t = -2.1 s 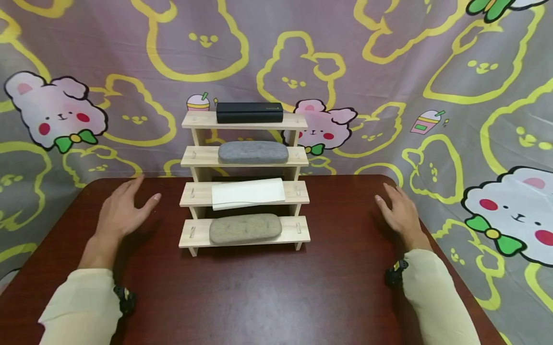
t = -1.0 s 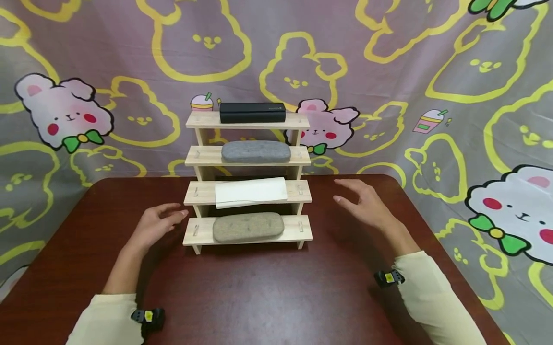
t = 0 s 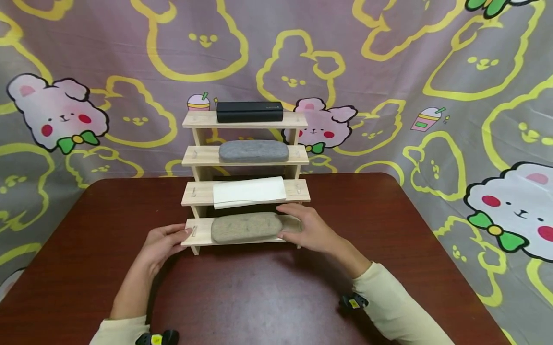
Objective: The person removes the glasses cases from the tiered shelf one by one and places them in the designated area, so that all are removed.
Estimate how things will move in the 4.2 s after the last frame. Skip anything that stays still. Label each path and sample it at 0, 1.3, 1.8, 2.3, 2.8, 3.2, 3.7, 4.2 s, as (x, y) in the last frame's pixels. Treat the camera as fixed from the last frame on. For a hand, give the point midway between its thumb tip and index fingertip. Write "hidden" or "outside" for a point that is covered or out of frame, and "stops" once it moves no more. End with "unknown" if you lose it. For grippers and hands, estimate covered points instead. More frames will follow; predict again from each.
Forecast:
tan oval glasses case: (247, 227) (248, 227) (248, 228) (250, 228) (251, 228) (252, 228) (256, 227) (260, 224)

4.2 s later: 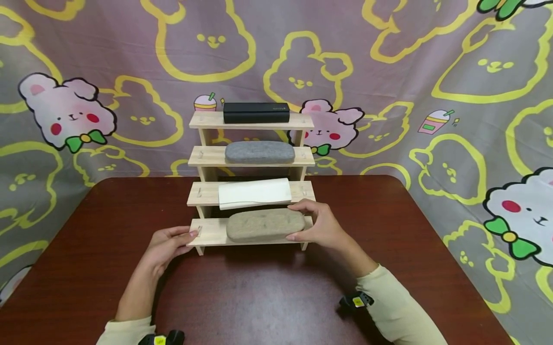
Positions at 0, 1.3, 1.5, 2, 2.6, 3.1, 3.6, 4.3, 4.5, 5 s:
tan oval glasses case: (265, 225) (286, 201) (291, 195) (302, 186) (319, 177) (333, 170) (348, 167) (359, 170) (361, 171) (366, 178)
right hand: (287, 224) (310, 201) (315, 197) (327, 189) (342, 182) (354, 178) (367, 177) (376, 178) (377, 178) (382, 185)

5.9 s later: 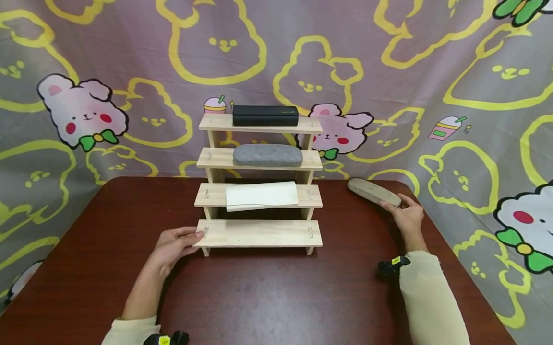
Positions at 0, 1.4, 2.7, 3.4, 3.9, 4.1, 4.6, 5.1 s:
right hand: (391, 198) (396, 202) (385, 175) (353, 175) (326, 181) (316, 183) (299, 189) (290, 190)

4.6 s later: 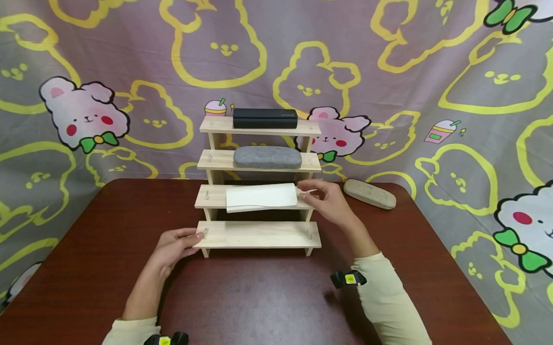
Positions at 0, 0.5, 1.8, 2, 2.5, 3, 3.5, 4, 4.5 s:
white rectangular glasses case: (262, 197) (261, 198) (262, 199) (263, 199) (265, 199) (266, 199) (268, 197) (269, 196) (274, 195)
right hand: (299, 191) (289, 192) (284, 197) (284, 199) (286, 201) (289, 199) (291, 198) (293, 198) (297, 197)

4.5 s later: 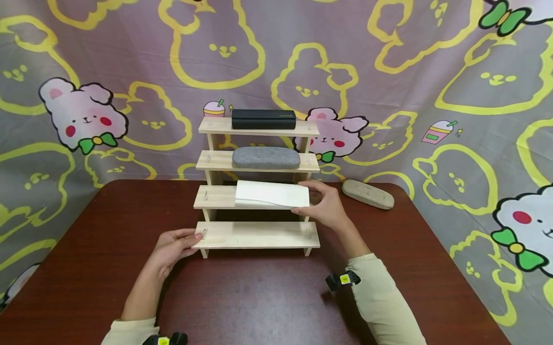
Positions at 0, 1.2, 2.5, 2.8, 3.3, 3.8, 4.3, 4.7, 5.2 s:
white rectangular glasses case: (272, 196) (291, 186) (314, 180) (321, 179) (331, 179) (341, 179) (352, 181) (359, 183) (369, 186)
right hand: (296, 197) (316, 190) (339, 188) (346, 186) (355, 187) (364, 188) (375, 191) (381, 194) (387, 198)

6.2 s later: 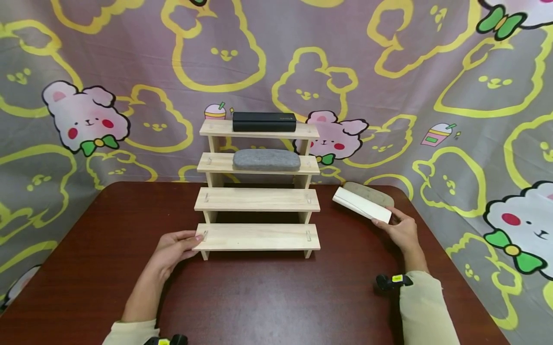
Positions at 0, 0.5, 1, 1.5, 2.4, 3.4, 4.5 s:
right hand: (381, 214) (381, 216) (383, 214) (385, 214) (388, 215) (388, 212) (373, 188)

